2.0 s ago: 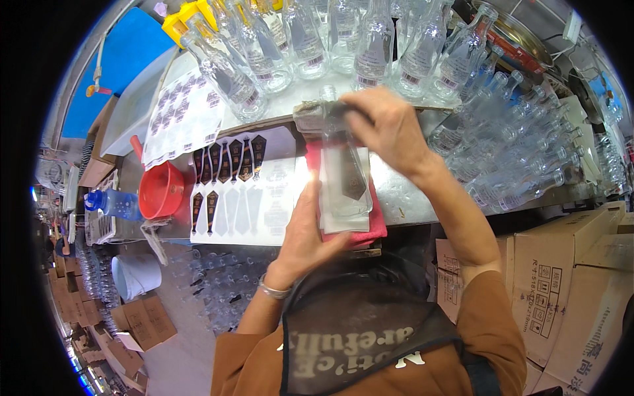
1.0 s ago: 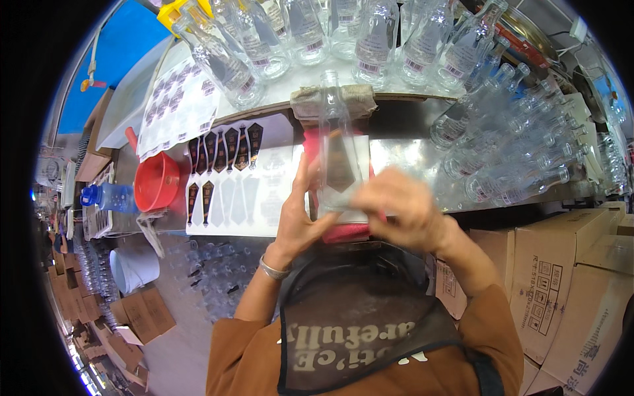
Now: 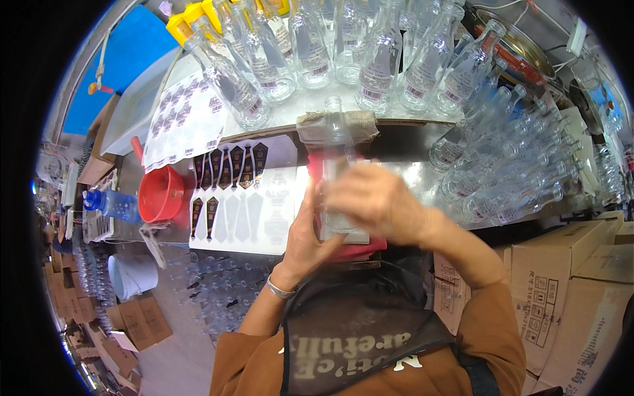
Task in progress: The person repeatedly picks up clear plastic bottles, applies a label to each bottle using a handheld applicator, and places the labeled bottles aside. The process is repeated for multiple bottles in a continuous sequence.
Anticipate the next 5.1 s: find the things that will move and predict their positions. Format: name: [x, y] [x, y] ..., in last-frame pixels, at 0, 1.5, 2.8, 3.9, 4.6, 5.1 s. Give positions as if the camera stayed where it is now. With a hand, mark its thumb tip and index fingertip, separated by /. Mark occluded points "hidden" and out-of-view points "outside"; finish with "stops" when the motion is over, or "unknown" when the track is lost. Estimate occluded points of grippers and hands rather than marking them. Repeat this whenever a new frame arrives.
clear bottle: [338, 166] [352, 171] [341, 159] [341, 168] stops
black squeegee applicator: [332, 193] hidden hidden [380, 232] [375, 237] [364, 237]
left hand: [343, 233]/[308, 175] [230, 120]/[216, 103] [356, 211]/[342, 162] [341, 202]/[339, 162] [339, 205]/[339, 167] [331, 203]/[333, 165]
right hand: [346, 203]/[337, 198] [390, 199]/[393, 183] [390, 210]/[390, 193] [352, 193]/[357, 172] [353, 195]/[358, 173] [344, 196]/[354, 175]

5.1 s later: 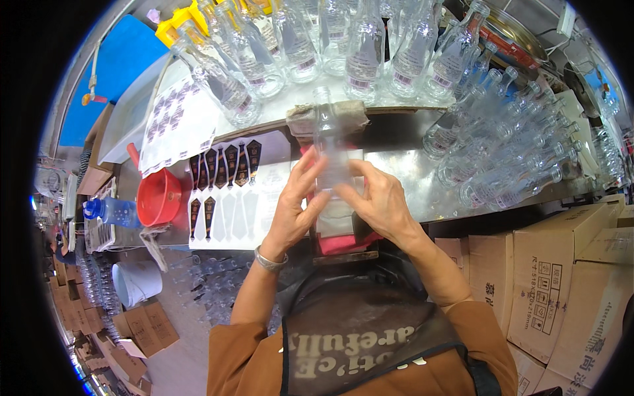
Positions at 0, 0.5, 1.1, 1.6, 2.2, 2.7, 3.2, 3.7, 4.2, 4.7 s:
clear bottle: [331, 158] [335, 159] [333, 160] [333, 159] [333, 159] [334, 162] [333, 174] [333, 167] stops
black squeegee applicator: [361, 228] [367, 225] [370, 227] [371, 226] [380, 218] [341, 126] [332, 133] [322, 141] [349, 220] hidden
transparent barcode label: [334, 173] [337, 175] [336, 176] [336, 175] [338, 174] [337, 174] [349, 184] [336, 174] [327, 179] [336, 183]
left hand: [326, 195]/[325, 157] [328, 192]/[327, 155] [330, 191]/[327, 155] [329, 190]/[327, 155] [329, 190]/[326, 155] [337, 202]/[316, 153] [350, 220]/[292, 169] [338, 221]/[291, 170] [331, 225]/[295, 173] [336, 223]/[296, 172]
right hand: [338, 187]/[347, 165] [351, 173]/[351, 163] [348, 180]/[351, 163] [348, 179]/[351, 162] [360, 166]/[355, 159] [354, 134]/[347, 114] [324, 160]/[316, 150] [340, 161]/[337, 153] [362, 217]/[353, 206] [331, 167]/[330, 155]

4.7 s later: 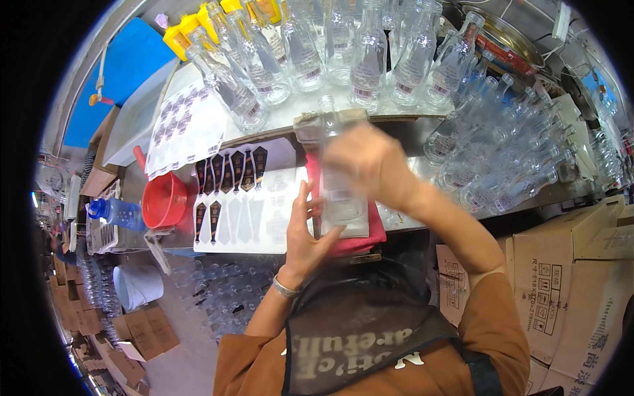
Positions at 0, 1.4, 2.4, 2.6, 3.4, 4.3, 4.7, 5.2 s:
black-framed eyeglasses: hidden hidden [308, 235] [275, 243] [112, 277] [121, 238] [125, 230] hidden

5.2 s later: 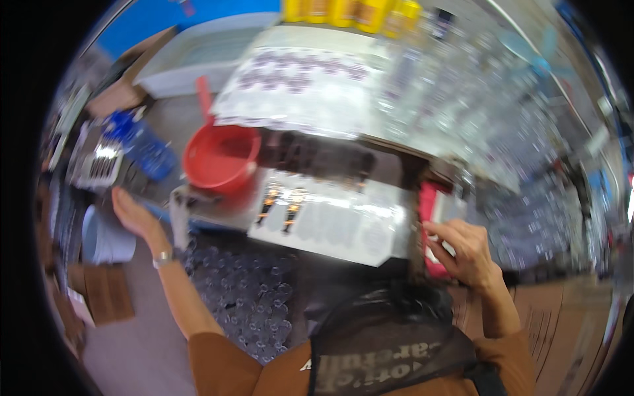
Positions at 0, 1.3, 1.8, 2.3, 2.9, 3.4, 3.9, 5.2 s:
clear bottle: hidden [478, 226] [481, 203] [508, 148] [488, 177] [476, 357] outside outside
bunch of clear bottles: hidden [524, 221] [523, 216] [512, 225] [525, 245] [546, 246] outside outside
left hand: [114, 203]/[109, 197] [489, 167]/[488, 160] [509, 195]/[515, 171] [521, 136]/[520, 122] [528, 150]/[526, 144] [560, 237]/[558, 208] outside outside
right hand: [432, 238]/[429, 224] [532, 211]/[538, 203] [533, 213]/[536, 200] [515, 210]/[517, 205] [532, 239]/[533, 234] [557, 232]/[555, 220] outside/[357, 393] outside

